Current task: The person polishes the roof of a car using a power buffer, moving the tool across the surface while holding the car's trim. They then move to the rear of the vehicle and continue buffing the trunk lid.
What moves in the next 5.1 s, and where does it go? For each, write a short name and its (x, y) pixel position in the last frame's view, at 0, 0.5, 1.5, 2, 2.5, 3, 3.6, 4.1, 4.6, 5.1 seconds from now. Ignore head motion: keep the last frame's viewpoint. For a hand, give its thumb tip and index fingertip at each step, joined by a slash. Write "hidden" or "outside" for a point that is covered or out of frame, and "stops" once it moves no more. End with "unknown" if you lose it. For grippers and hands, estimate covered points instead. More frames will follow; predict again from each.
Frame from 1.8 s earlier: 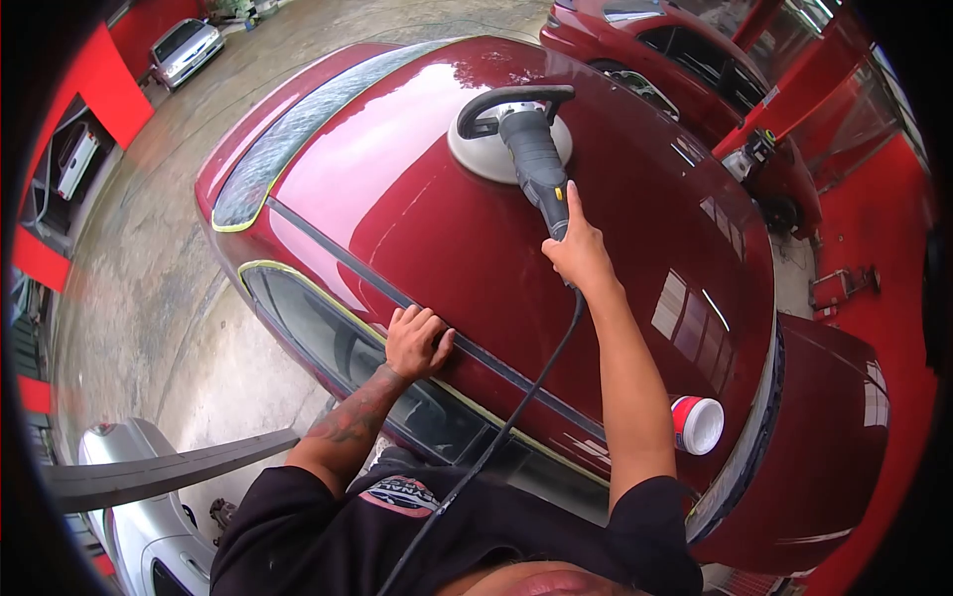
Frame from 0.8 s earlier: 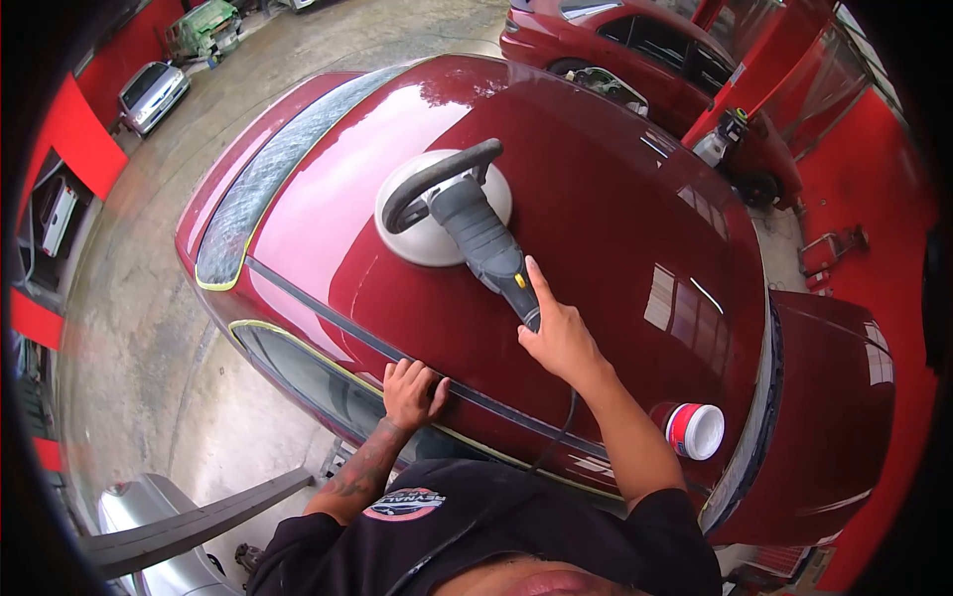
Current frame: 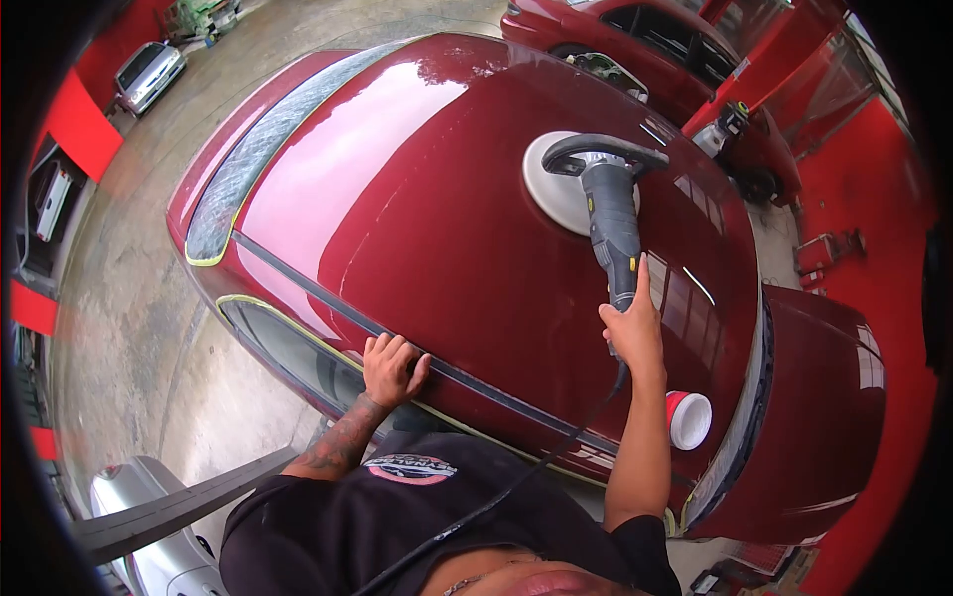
gray corded power buffer with white pad: (606, 198) (536, 227) (447, 263) (453, 243) (451, 232) (444, 209) (445, 192) (446, 175) (451, 161) (455, 145)
right hand: (608, 310)/(646, 256) (550, 354)/(585, 285) (500, 381)/(512, 308) (500, 367)/(515, 291) (498, 349)/(512, 274) (494, 323)/(506, 249) (493, 297)/(500, 226) (491, 280)/(501, 212) (491, 258)/(502, 194) (491, 233)/(500, 176)

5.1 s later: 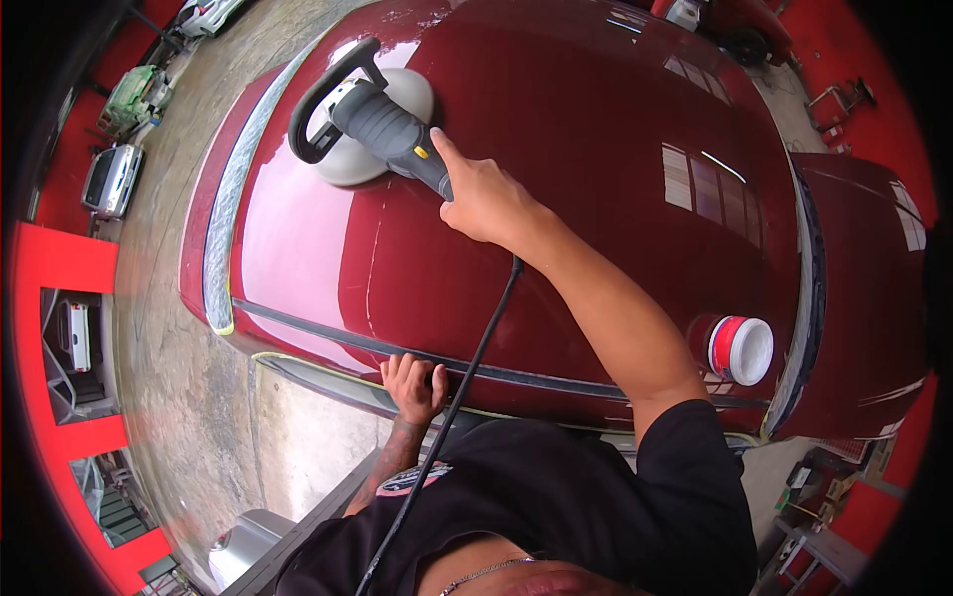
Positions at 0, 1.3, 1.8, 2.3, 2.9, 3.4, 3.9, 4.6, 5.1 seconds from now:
gray corded power buffer with white pad: (378, 127) (429, 102) (416, 156) (425, 193) (430, 253) (402, 241) (413, 195) (396, 142) (392, 82)
right hand: (459, 206)/(446, 135) (515, 192)/(512, 114) (518, 266)/(513, 175) (537, 318)/(532, 223) (548, 377)/(538, 290) (528, 352)/(507, 265) (523, 312)/(515, 219) (485, 235)/(479, 154) (452, 156)/(452, 92)

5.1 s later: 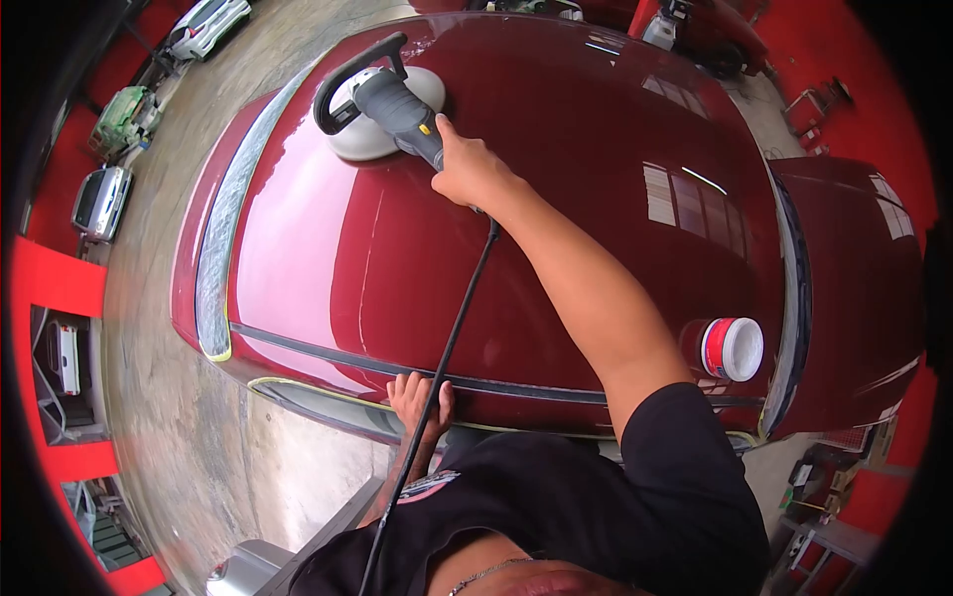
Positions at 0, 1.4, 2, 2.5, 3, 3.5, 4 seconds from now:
gray corded power buffer with white pad: (392, 109) (599, 129) (421, 129) (347, 179) (319, 259) (321, 293) (347, 313)
right hand: (450, 181)/(448, 120) (622, 246)/(654, 182) (495, 218)/(498, 145) (442, 247)/(425, 174) (430, 326)/(398, 250) (436, 365)/(398, 291) (466, 400)/(432, 326)

